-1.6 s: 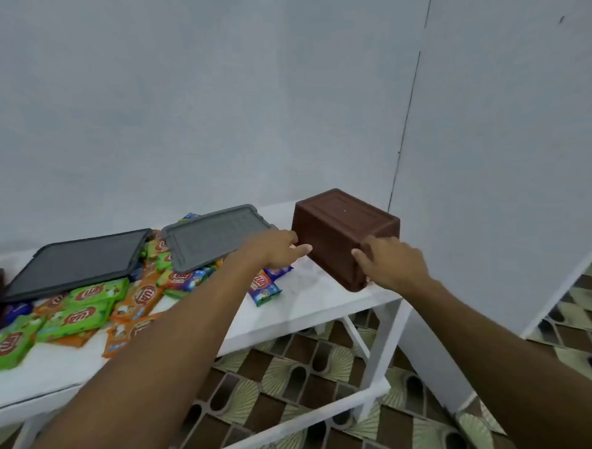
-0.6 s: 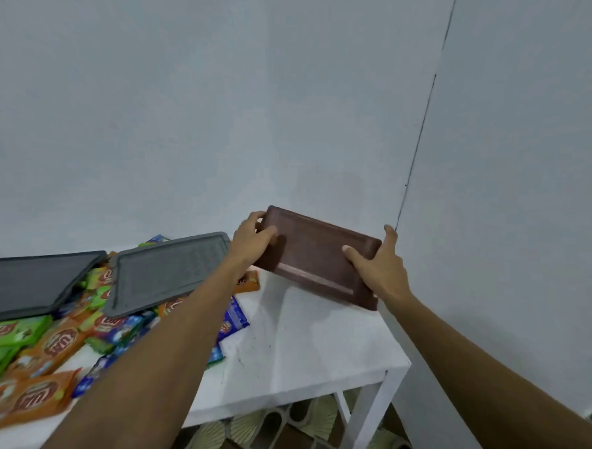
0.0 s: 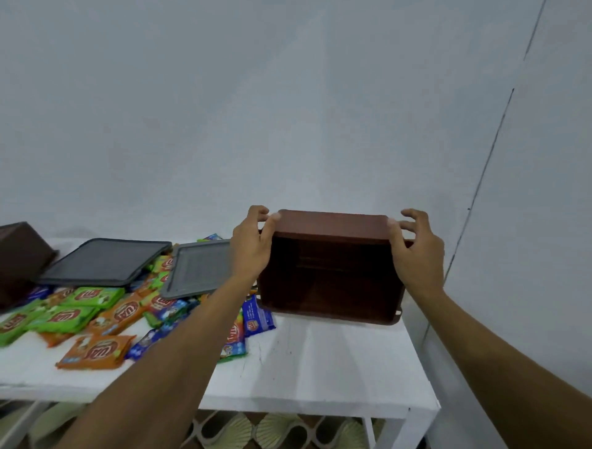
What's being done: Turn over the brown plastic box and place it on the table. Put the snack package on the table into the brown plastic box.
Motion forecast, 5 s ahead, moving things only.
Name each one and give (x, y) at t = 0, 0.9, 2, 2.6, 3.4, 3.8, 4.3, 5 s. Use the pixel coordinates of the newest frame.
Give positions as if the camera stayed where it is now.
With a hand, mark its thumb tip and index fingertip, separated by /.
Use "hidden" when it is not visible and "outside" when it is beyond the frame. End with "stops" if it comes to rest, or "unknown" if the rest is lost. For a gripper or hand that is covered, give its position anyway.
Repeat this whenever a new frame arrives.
brown plastic box: (331, 267) (341, 314) (340, 306) stops
rainbow snack packet: (168, 310) (168, 310) hidden (164, 308) (205, 263) (302, 283) (305, 313) (309, 309)
orange snack packet: hidden (214, 306) (214, 306) (209, 306) (282, 259) (360, 305) (356, 314) (349, 308)
left hand: (276, 211)/(268, 211) (303, 267)/(282, 252) (169, 320)/(181, 301) (159, 323)/(163, 293) (218, 252)/(221, 250) (316, 277)/(315, 274) (313, 306)/(316, 297) (300, 288)/(304, 278)
right hand: (391, 219)/(400, 213) (362, 263)/(377, 256) (210, 295)/(217, 291) (194, 320)/(215, 299) (277, 255)/(274, 251) (363, 301)/(349, 297) (352, 309)/(344, 297) (344, 295)/(341, 286)

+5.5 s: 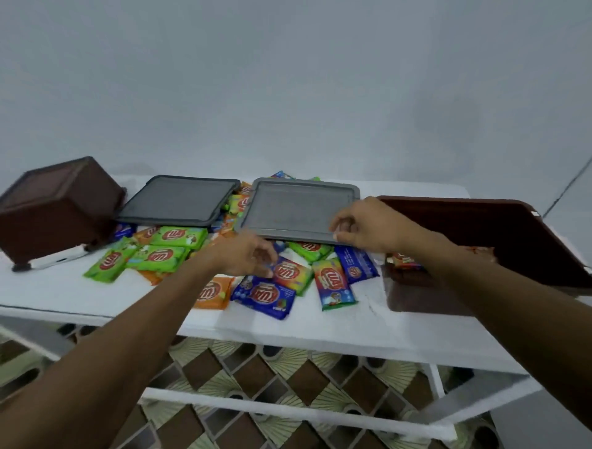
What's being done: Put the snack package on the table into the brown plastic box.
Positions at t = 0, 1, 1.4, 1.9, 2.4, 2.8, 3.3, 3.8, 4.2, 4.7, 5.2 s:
blue snack packet: (265, 296) (227, 259) (264, 226) (442, 236) (426, 283) stops
rainbow snack packet: (289, 274) (289, 264) (340, 218) (497, 260) (488, 286) stops
orange snack packet: (211, 293) (211, 293) (211, 293) (211, 293) (211, 293) (211, 293) (211, 293) (211, 293) (212, 296) (225, 303) (292, 243)
rainbow snack packet: (333, 282) (333, 282) (333, 282) (333, 282) (333, 282) (333, 282) (333, 282) (333, 282) (306, 283) (301, 292) (390, 233)
left hand: (272, 274)/(277, 262) (235, 253)/(236, 251) (278, 213)/(279, 217) (447, 229)/(450, 225) (427, 271)/(426, 274) (427, 267)/(427, 271) (421, 220)/(422, 216) (226, 279)/(231, 276) (224, 297)/(226, 278) (243, 287)/(245, 279) (308, 226)/(308, 229)
right hand: (336, 236)/(331, 232) (285, 270)/(291, 259) (341, 215)/(333, 211) (502, 253)/(482, 243) (485, 272)/(471, 278) (475, 265)/(469, 273) (446, 239)/(434, 240) (317, 267)/(323, 273) (295, 295)/(302, 266) (283, 288)/(306, 262) (371, 226)/(376, 217)

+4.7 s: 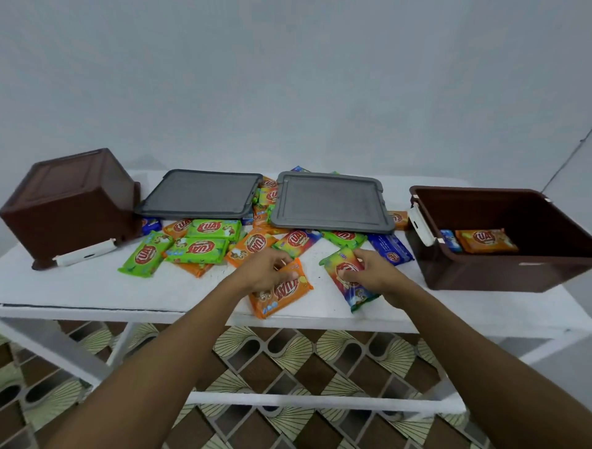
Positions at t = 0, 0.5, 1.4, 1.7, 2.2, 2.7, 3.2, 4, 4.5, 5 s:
orange snack packet: (281, 289) (350, 229) (443, 236) (447, 236) (442, 233) stops
rainbow snack packet: (350, 277) (442, 216) (494, 234) (494, 237) (489, 236) stops
orange snack packet: (252, 246) (252, 246) (252, 246) (252, 246) (252, 246) (252, 246) (260, 247) (267, 256) (402, 188) (464, 257)
rainbow snack packet: (297, 242) (297, 242) (297, 242) (297, 242) (297, 242) (297, 242) (296, 245) (341, 259) (480, 197) (509, 260)
left hand: (299, 273)/(296, 266) (365, 212)/(362, 215) (456, 227)/(456, 218) (461, 246)/(458, 231) (456, 220)/(454, 215) (308, 228)/(306, 224) (265, 252)/(267, 236) (280, 251)/(282, 230) (411, 182)/(411, 178) (471, 256)/(468, 253)
right hand: (340, 272)/(353, 249) (431, 209)/(431, 202) (497, 224)/(485, 215) (496, 237)/(481, 221) (482, 222)/(470, 215) (376, 200)/(370, 200) (318, 249)/(292, 234) (332, 271)/(323, 246) (476, 197)/(471, 195) (520, 261)/(492, 254)

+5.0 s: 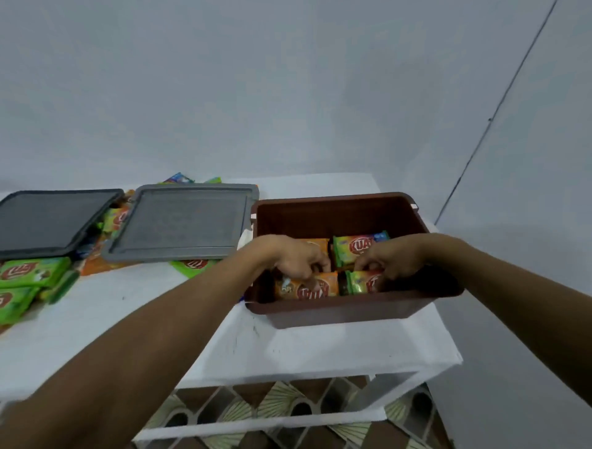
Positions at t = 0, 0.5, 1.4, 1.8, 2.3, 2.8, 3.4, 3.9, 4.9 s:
light gray plastic lid: (185, 221) (185, 221) (194, 223) (249, 175) (335, 185) (327, 191) (324, 185) stops
orange snack packet: hidden hidden hidden (183, 229) (183, 229) (183, 229) (183, 229) (174, 231) (292, 229)
rainbow snack packet: hidden hidden hidden hidden (215, 193) (215, 193) (215, 193) (217, 200) (364, 243)
left hand: (318, 286)/(323, 278) (315, 291)/(322, 284) (163, 203)/(146, 214) (199, 147)/(199, 166) (290, 146)/(289, 168) (291, 161)/(283, 175) (179, 227)/(182, 221) (177, 241)/(186, 221) (306, 225)/(313, 213)
right hand: (372, 287)/(351, 276) (368, 286)/(352, 281) (223, 182)/(243, 195) (281, 134)/(292, 148) (351, 158)/(369, 171) (348, 161)/(362, 166) (231, 191)/(231, 188) (222, 209)/(223, 200) (363, 241)/(357, 234)

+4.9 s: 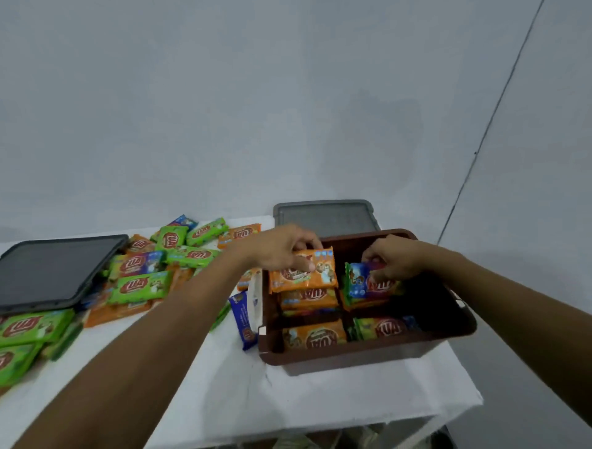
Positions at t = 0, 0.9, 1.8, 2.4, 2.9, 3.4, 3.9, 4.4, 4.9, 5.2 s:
orange snack packet: (302, 271) (311, 292) (303, 294) stops
green snack packet: (139, 287) (139, 287) (139, 287) (140, 291) (133, 285) (295, 280) (320, 327) (312, 346) (301, 349) (301, 349)
green snack packet: (220, 315) (220, 315) (220, 315) (198, 309) (206, 284) (383, 301) (379, 318) (375, 335) (383, 341) (383, 341)
left hand: (316, 267)/(321, 254) (321, 303)/(324, 270) (141, 290)/(147, 277) (147, 295)/(150, 272) (144, 273)/(149, 253) (304, 270)/(315, 254) (324, 326)/(331, 307) (309, 342)/(319, 327) (298, 301)/(302, 285) (214, 258)/(219, 252)
right hand: (370, 279)/(364, 271) (370, 293)/(355, 271) (204, 273)/(203, 267) (194, 308)/(200, 300) (197, 288)/(191, 265) (371, 301)/(360, 287) (392, 320)/(369, 313) (378, 332)/(359, 323) (356, 297)/(349, 292) (291, 252)/(288, 252)

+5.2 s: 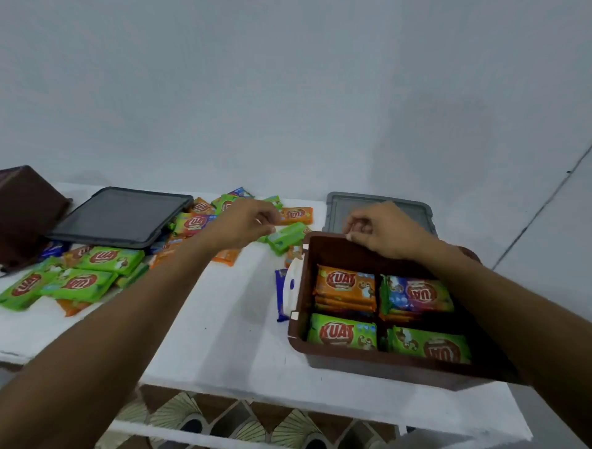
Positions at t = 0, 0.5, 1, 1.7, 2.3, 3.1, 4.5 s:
green snack packet: (250, 228) (254, 229) (245, 221) (273, 203) (349, 280) (345, 281) (343, 277)
green snack packet: (287, 237) (284, 235) (277, 224) (335, 199) (423, 289) (422, 292) hidden
blue snack packet: (281, 294) (281, 294) (281, 294) (281, 294) hidden hidden (250, 269)
left hand: (272, 230)/(277, 225) (248, 240)/(258, 222) (244, 234)/(251, 215) (284, 188)/(286, 194) (368, 275)/(367, 264) (363, 282)/(362, 272) (264, 271)/(266, 244)
right hand: (348, 237)/(345, 237) (304, 239)/(290, 234) (289, 228)/(284, 224) (332, 190)/(334, 198) (413, 277)/(411, 271) (406, 294)/(404, 274) (296, 257)/(299, 245)

